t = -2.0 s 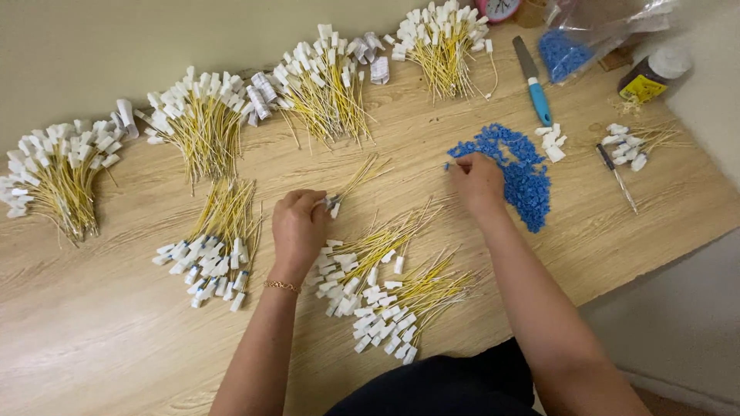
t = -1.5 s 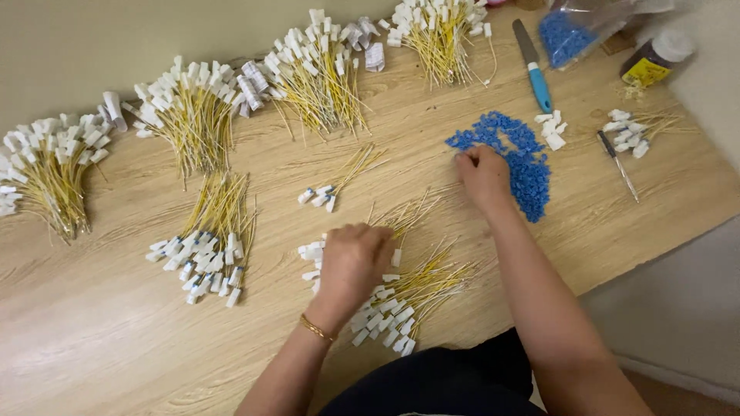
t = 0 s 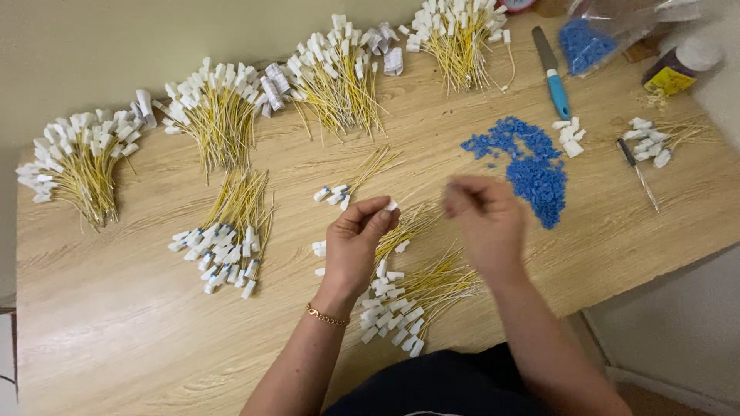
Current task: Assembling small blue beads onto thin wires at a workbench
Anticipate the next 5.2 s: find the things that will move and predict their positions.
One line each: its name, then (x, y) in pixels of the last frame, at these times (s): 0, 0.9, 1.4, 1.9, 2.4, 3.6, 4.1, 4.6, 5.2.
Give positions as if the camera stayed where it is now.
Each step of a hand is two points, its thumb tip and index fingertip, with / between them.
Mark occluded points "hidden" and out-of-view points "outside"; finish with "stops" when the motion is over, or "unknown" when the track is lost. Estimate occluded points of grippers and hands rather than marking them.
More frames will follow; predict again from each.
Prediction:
yellow wire with white connector: (393, 206) (399, 211) (397, 213) (344, 187) hidden hidden hidden hidden hidden
yellow wire with white connector: hidden hidden hidden hidden hidden (409, 211) (412, 212) (407, 211) (375, 181)
small blue bead: hidden hidden hidden hidden hidden (419, 207) (418, 205) (410, 205) (378, 181)
left hand: (389, 212)/(388, 200) (397, 222)/(393, 205) (395, 219)/(393, 207) (339, 193)/(340, 182) (405, 255)/(403, 247) (411, 221)/(403, 200) (416, 223)/(410, 201) (409, 221)/(404, 202) (373, 191)/(370, 177)
right hand: (448, 191)/(452, 184) (409, 209)/(404, 198) (404, 219)/(398, 204) (485, 170)/(495, 162) (484, 162)/(490, 166) (426, 205)/(422, 203) (428, 206)/(421, 198) (417, 219)/(412, 202) (432, 185)/(425, 171)

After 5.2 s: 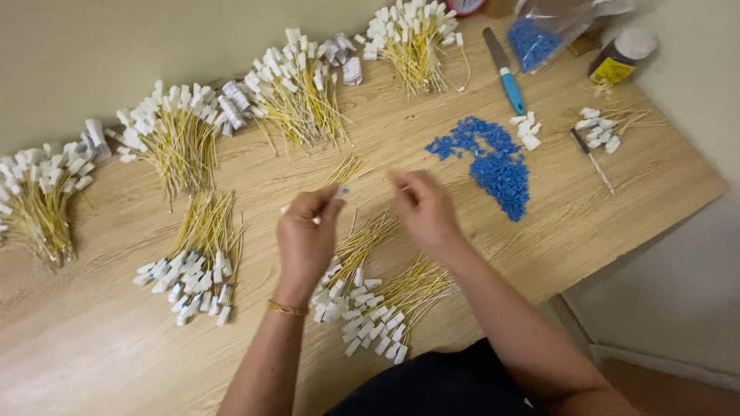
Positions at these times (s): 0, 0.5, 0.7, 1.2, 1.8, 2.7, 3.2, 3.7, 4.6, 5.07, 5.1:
yellow wire with white connector: (341, 192) (292, 192) (287, 191) (287, 191) (287, 191) (287, 191) (287, 191) (287, 191) hidden hidden hidden
yellow wire with white connector: hidden hidden hidden hidden (366, 242) (362, 211) (361, 215) (356, 211) hidden hidden hidden
left hand: (341, 202)/(337, 188) (320, 212)/(317, 198) (342, 242)/(345, 232) (378, 289)/(370, 278) (371, 253)/(372, 245) (353, 218)/(363, 204) (354, 223)/(362, 205) (350, 219)/(360, 205) (332, 244)/(332, 235) (360, 278)/(355, 276) (358, 277)/(356, 276)
right hand: (400, 190)/(391, 177) (457, 152)/(466, 151) (458, 150)/(466, 151) (461, 155)/(459, 153) (456, 148)/(460, 152) (372, 211)/(369, 200) (370, 213)/(361, 204) (370, 220)/(355, 201) (448, 156)/(455, 160) (413, 215)/(407, 201) (412, 217)/(406, 203)

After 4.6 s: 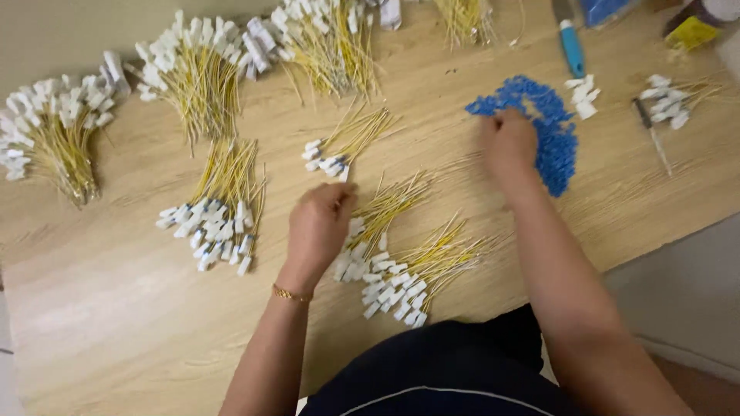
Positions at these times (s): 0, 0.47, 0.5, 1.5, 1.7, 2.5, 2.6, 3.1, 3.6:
yellow wire with white connector: hidden hidden hidden (381, 199) (387, 198) (404, 194) stops
small blue bead: hidden (447, 173) (446, 175) (426, 195) (413, 198) (410, 191) (410, 193) (407, 191) (404, 190)
left hand: (359, 205)/(359, 194) (384, 241)/(379, 239) (382, 241)/(380, 240) (378, 209)/(378, 185) (387, 207)/(385, 189) (400, 207)/(400, 189) (398, 208)/(398, 193) (400, 210)/(395, 203) (397, 205)/(391, 199)
right hand: (492, 118)/(498, 123) (450, 180)/(445, 165) (449, 182)/(443, 166) (429, 199)/(426, 190) (418, 202)/(412, 195) (416, 192)/(411, 185) (418, 190)/(414, 184) (417, 193)/(409, 184) (413, 195)/(403, 183)

